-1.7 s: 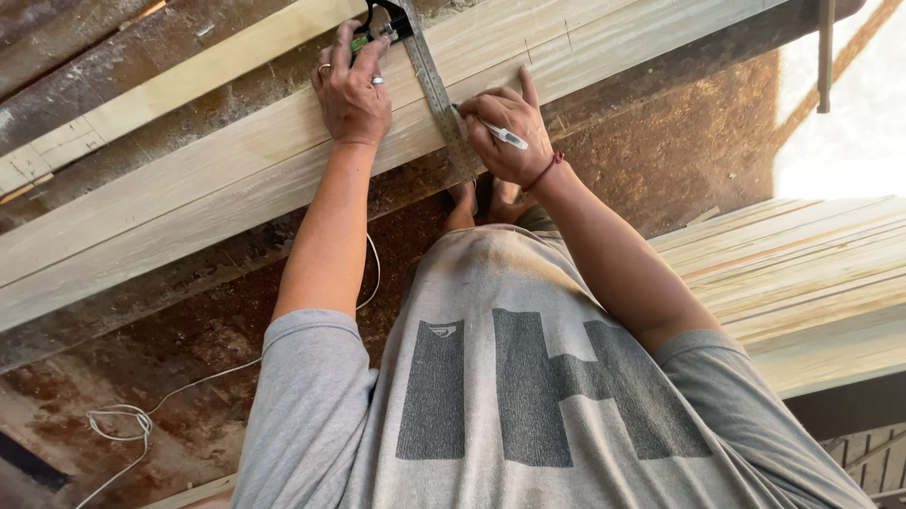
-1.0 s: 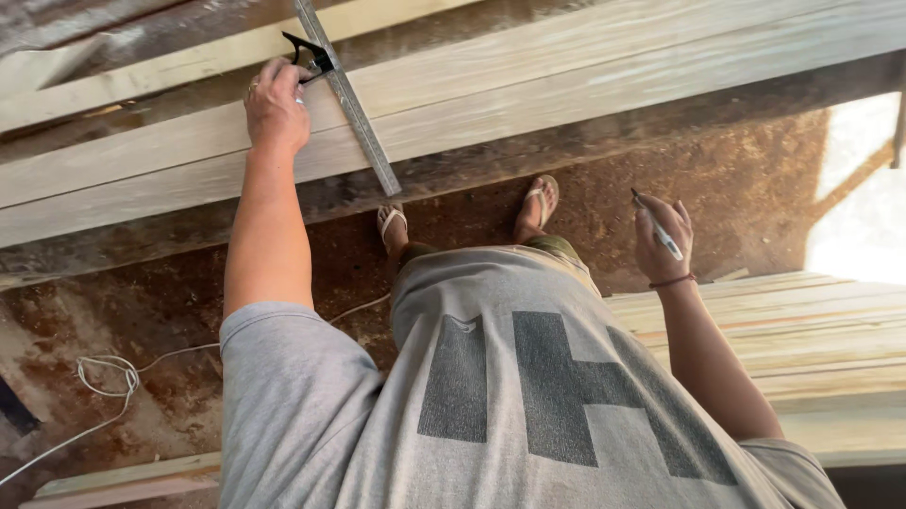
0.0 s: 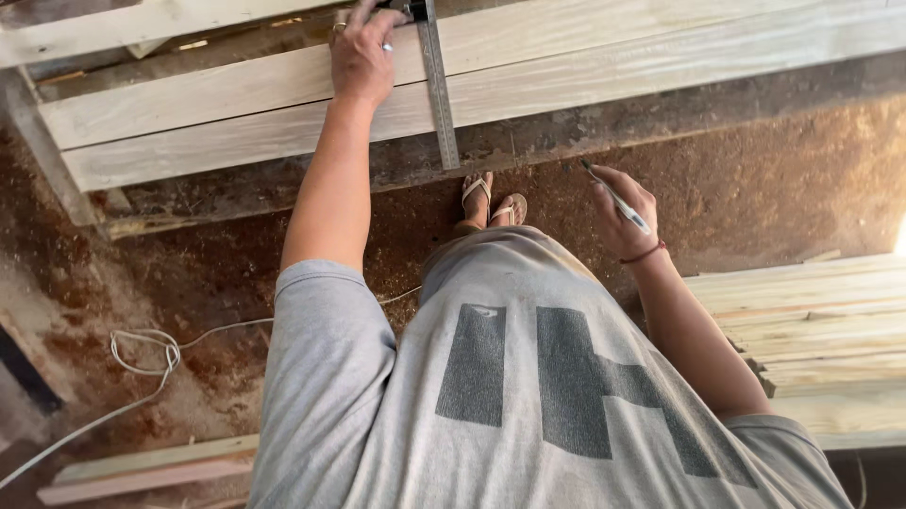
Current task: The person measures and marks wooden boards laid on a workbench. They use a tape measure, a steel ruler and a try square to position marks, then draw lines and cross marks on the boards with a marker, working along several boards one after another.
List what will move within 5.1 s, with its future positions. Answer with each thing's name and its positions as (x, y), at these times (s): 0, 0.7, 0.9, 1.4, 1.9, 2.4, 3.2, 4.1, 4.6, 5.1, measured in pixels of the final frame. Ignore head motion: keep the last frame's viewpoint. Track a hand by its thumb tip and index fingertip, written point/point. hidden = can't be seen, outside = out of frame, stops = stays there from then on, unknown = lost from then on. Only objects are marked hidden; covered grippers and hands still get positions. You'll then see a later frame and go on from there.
combination square with steel blade: (432, 57) (465, 51) (465, 53) (467, 59) (468, 61) (469, 59) (471, 61) (472, 59) (368, 76) (404, 76)
white marker pen with black tip: (619, 201) (557, 176) (551, 155) (530, 125) (520, 119) (520, 117) (526, 157) (542, 196) (535, 189) (514, 198)
left hand: (388, 27)/(405, 12) (419, 41)/(435, 25) (420, 41)/(435, 28) (420, 40)/(437, 29) (421, 45)/(438, 28) (422, 45)/(439, 28) (421, 51)/(442, 31) (423, 43)/(443, 28) (321, 57)/(335, 46) (356, 51)/(369, 38)
right hand: (599, 185)/(597, 168) (540, 164)/(540, 141) (532, 145)/(530, 123) (511, 116)/(506, 93) (504, 109)/(497, 87) (504, 104)/(496, 84) (503, 135)/(498, 134) (521, 180)/(515, 175) (513, 179)/(509, 165) (493, 189)/(491, 176)

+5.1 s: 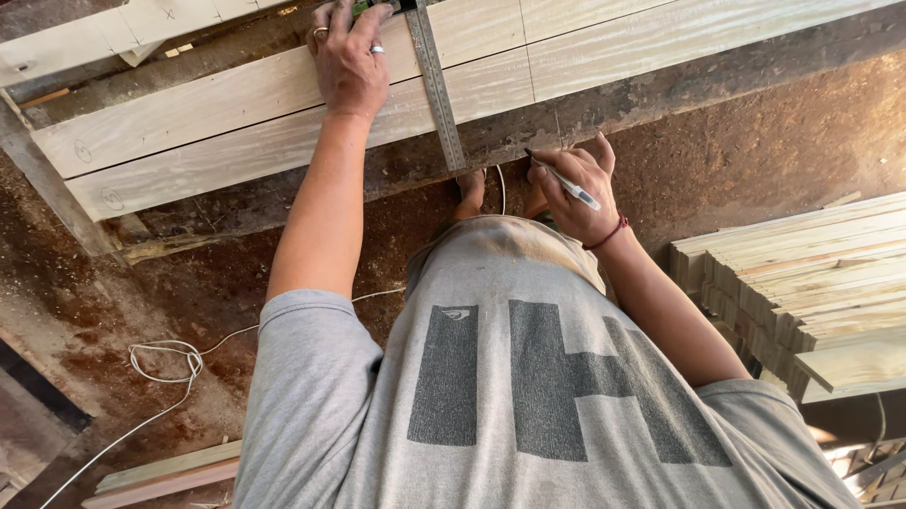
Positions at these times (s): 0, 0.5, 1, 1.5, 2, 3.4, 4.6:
combination square with steel blade: (428, 54) (431, 56) (433, 55) (431, 50) (430, 51) (461, 30) (452, 38)
white marker pen with black tip: (565, 181) (553, 183) (544, 176) (485, 53) (500, 158) (574, 145) (514, 100)
left hand: (372, 30)/(386, 13) (376, 32)/(390, 11) (379, 33)/(394, 13) (374, 44)/(392, 18) (374, 38)/(395, 20) (410, 16)/outside (397, 35)/(420, 10)
right hand: (541, 173)/(536, 158) (531, 173)/(524, 161) (521, 165)/(512, 152) (464, 42)/(455, 28) (478, 146)/(472, 144) (551, 134)/(548, 110) (494, 88)/(487, 64)

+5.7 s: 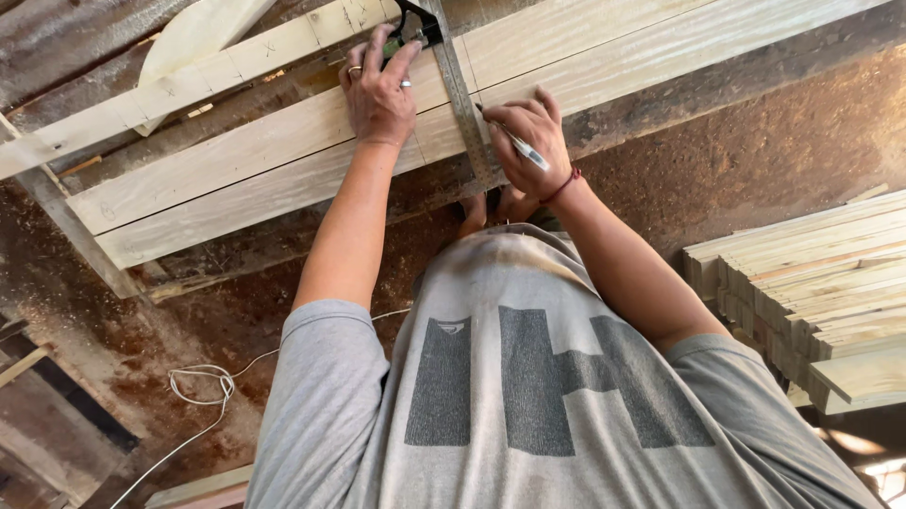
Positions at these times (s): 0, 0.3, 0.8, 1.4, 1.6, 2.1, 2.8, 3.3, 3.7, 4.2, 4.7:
combination square with steel blade: (450, 73) (411, 85) (348, 111) (370, 109) (369, 110) (369, 111) (370, 111) (368, 111) (304, 132) (335, 120) (337, 123)
white marker pen with black tip: (515, 140) (549, 154) (476, 181) (421, 177) (418, 172) (409, 164) (416, 173) (437, 191) (410, 217) (398, 210) (393, 199)
left hand: (400, 74)/(417, 52) (361, 76)/(374, 66) (300, 110)/(312, 93) (320, 105)/(333, 88) (320, 106)/(330, 87) (318, 108)/(329, 87) (319, 109)/(330, 87) (314, 95)/(324, 84) (254, 129)/(266, 113) (287, 119)/(298, 99) (287, 121)/(300, 102)
right hand: (498, 133)/(489, 117) (525, 143)/(518, 126) (457, 171)/(452, 153) (402, 165)/(395, 148) (399, 161)/(392, 144) (391, 154)/(382, 136) (397, 163)/(392, 153) (418, 175)/(411, 160) (395, 205)/(389, 188) (383, 200)/(374, 183) (378, 189)/(368, 171)

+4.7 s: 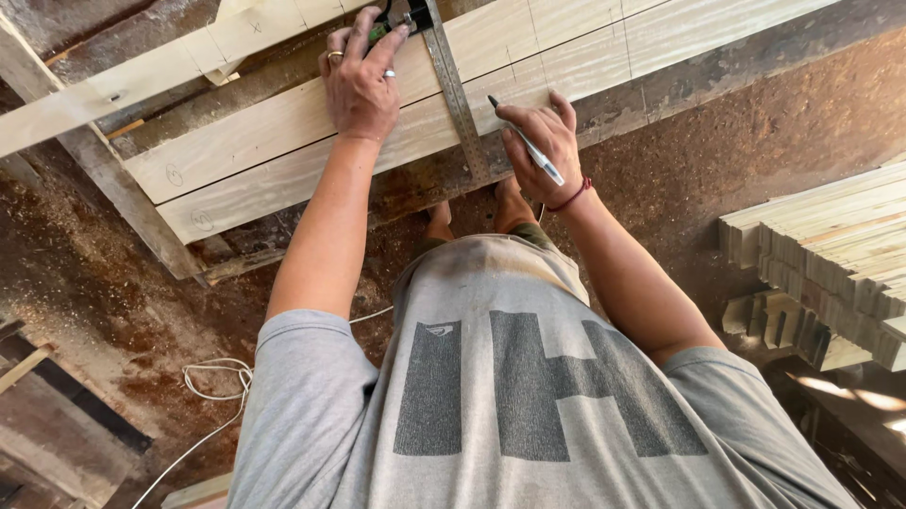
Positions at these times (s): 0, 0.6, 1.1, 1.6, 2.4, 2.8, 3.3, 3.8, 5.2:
combination square with steel blade: (443, 62) (442, 63) (442, 64) (442, 63) (357, 96) (363, 99) (360, 98) (362, 96) (328, 111)
white marker pen with black tip: (528, 144) (517, 139) (505, 139) (505, 136) (446, 178) (418, 163) (402, 150) (414, 169) (383, 176)
left hand: (384, 60)/(405, 35) (382, 61)/(406, 36) (382, 66)/(405, 37) (381, 60)/(402, 38) (301, 90)/(313, 73) (306, 96)/(320, 73) (307, 95)/(320, 74) (305, 94)/(320, 76) (274, 100)/(283, 89)
right hand: (510, 133)/(502, 111) (498, 125)/(488, 104) (483, 120)/(474, 108) (490, 127)/(481, 108) (426, 168)/(416, 150) (397, 150)/(387, 132) (384, 141)/(375, 124) (392, 156)/(383, 145) (361, 167)/(349, 151)

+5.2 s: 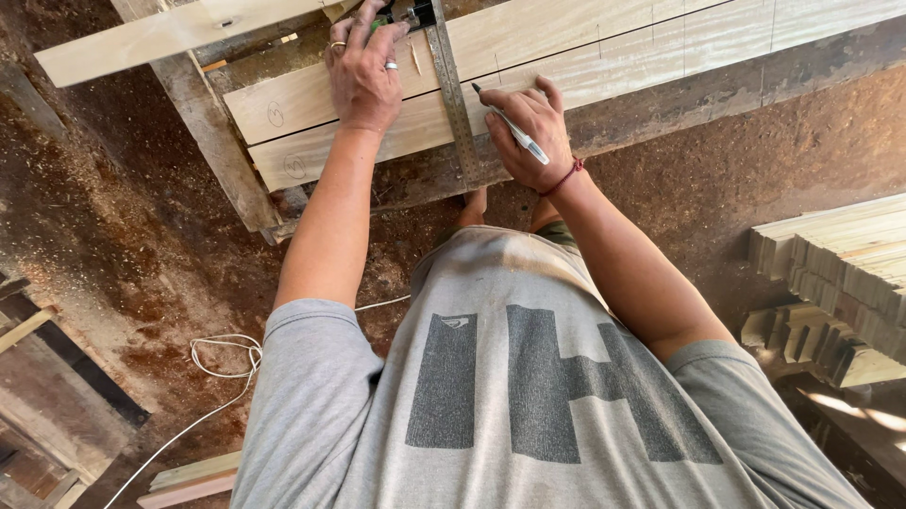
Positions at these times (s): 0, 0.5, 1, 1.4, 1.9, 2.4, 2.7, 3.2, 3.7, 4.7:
combination square with steel blade: (443, 61) (445, 61) (446, 61) (445, 58) (436, 58) (336, 88) (364, 85) stops
white marker pen with black tip: (514, 127) (501, 114) (497, 111) (500, 127) (528, 125) (518, 159) (454, 176) (435, 176) (425, 173) (401, 141)
left hand: (391, 43)/(403, 32) (388, 48)/(406, 30) (390, 49)/(407, 31) (387, 53)/(406, 30) (372, 36)/(393, 23) (274, 66)/(295, 61) (303, 69)/(321, 54) (304, 78)/(327, 54) stops
right hand: (492, 115)/(483, 96) (479, 102)/(472, 82) (479, 101)/(472, 82) (482, 117)/(474, 103) (505, 116)/(495, 103) (494, 147)/(488, 130) (432, 164)/(426, 146) (414, 162)/(409, 145) (405, 157)/(398, 140) (381, 128)/(375, 111)

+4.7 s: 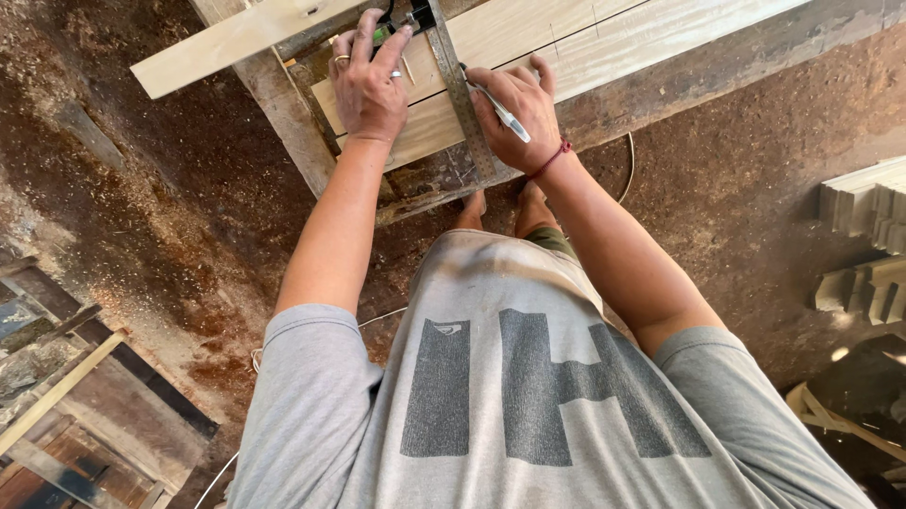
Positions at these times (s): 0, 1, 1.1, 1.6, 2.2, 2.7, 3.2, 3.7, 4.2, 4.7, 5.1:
combination square with steel blade: (446, 59) (417, 68) (394, 78) (420, 69) (424, 69) (427, 68) (426, 67) (418, 58) (410, 50) outside outside
white marker pen with black tip: (498, 107) (541, 140) (549, 140) (536, 145) (530, 149) (463, 74) (504, 170) (474, 32) (735, 242) (905, 264) outside
left hand: (384, 61)/(407, 37) (354, 56)/(375, 42) (333, 67)/(354, 55) (360, 61)/(378, 42) (364, 68)/(381, 43) (365, 69)/(385, 44) (368, 69)/(386, 44) (371, 78)/(382, 38) (387, 28)/(376, 11) outside outside
right hand: (478, 96)/(471, 79) (518, 124)/(511, 113) (525, 127)/(518, 114) (511, 133)/(504, 117) (505, 137)/(499, 122) (446, 71)/(437, 48) (477, 160)/(473, 153) (445, 31)/(430, 3) (732, 230)/(730, 228) outside/(897, 245) outside

